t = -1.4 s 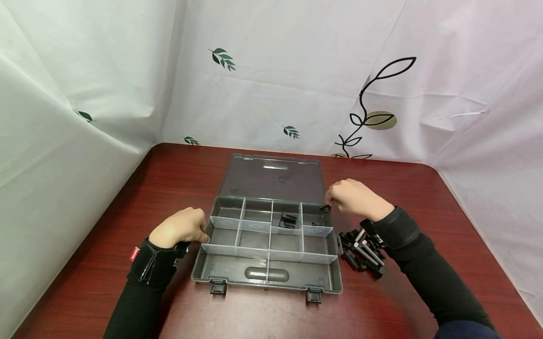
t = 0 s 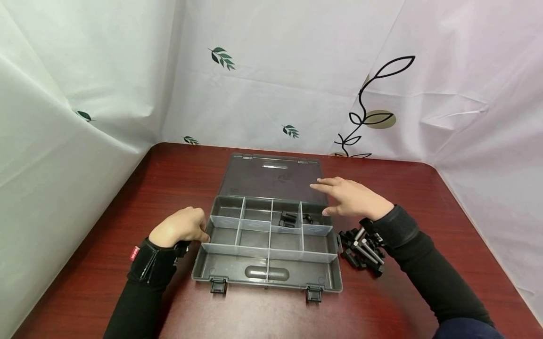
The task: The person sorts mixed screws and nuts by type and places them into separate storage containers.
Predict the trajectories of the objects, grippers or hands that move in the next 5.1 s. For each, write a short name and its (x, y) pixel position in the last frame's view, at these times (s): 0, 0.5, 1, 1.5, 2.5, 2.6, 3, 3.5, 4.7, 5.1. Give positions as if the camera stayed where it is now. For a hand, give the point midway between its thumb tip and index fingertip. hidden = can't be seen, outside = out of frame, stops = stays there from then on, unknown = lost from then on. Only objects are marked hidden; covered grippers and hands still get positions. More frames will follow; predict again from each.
right hand: (321, 201) (329, 200) (344, 202) (350, 209) (352, 231) (352, 231) (353, 234) (352, 236) (353, 231) (354, 220)

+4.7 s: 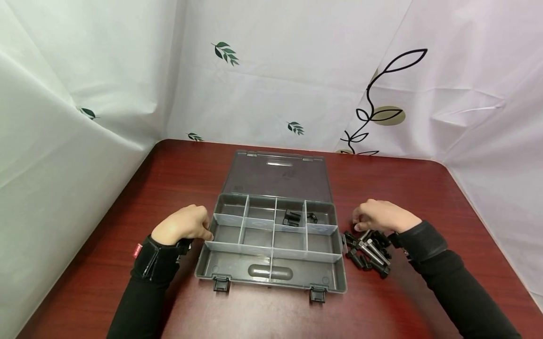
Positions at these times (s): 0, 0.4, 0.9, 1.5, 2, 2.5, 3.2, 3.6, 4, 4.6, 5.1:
short black bolt: (356, 222) (356, 212) (344, 206) (328, 208) (311, 217) (300, 224) (290, 231) (281, 242) stops
right hand: (359, 231) (360, 220) (348, 213) (330, 215) (317, 224) (306, 232) (296, 238) (293, 240) (293, 238) (318, 225) (341, 221)

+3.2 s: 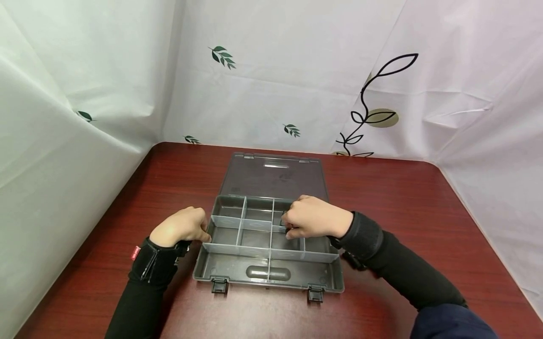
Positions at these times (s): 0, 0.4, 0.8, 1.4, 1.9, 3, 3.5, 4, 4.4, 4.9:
short black bolt: (288, 231) (278, 242) stops
right hand: (293, 238) (291, 240) (290, 238) (315, 225) (338, 221) (349, 235) stops

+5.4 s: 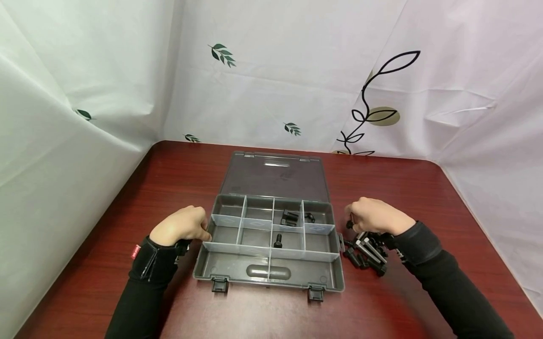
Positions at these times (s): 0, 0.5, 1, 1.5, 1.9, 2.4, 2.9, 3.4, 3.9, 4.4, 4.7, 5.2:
short black bolt: (350, 222) (342, 219) (332, 218) (323, 217) (315, 220) (303, 223) (293, 227) (289, 230) (287, 232) (289, 247) stops
right hand: (356, 227) (349, 223) (338, 221) (328, 220) (323, 221) (307, 226) (297, 229) (293, 230) (290, 233) (285, 234) (295, 229) (311, 224)

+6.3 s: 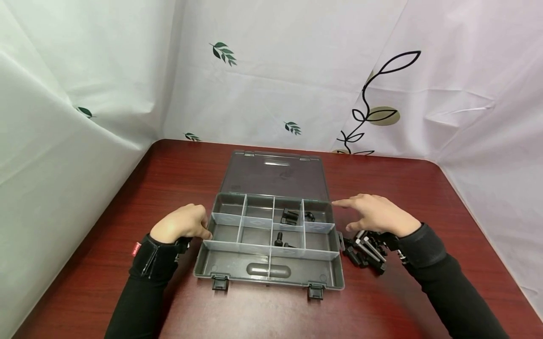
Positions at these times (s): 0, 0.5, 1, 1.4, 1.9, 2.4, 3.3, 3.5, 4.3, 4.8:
short black bolt: hidden hidden hidden (346, 239) (346, 238) (347, 236) (346, 213) (339, 209) (324, 209) (314, 211)
right hand: (344, 218) (350, 226) (348, 239) (350, 242) (355, 240) (351, 236) (352, 215) (346, 211) (331, 210) (321, 212)

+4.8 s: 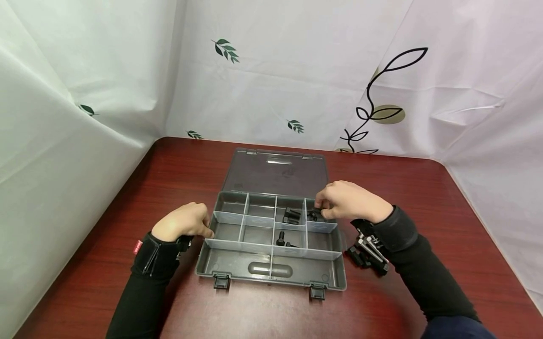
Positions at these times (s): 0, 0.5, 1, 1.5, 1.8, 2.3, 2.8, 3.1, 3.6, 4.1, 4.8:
short black bolt: (316, 211) (302, 215) (292, 219) (288, 223) (288, 223) (290, 238) stops
right hand: (323, 212) (308, 216) (299, 220) (294, 224) (292, 226) (290, 218) (314, 207) (327, 205) (345, 209) (361, 215) (373, 228)

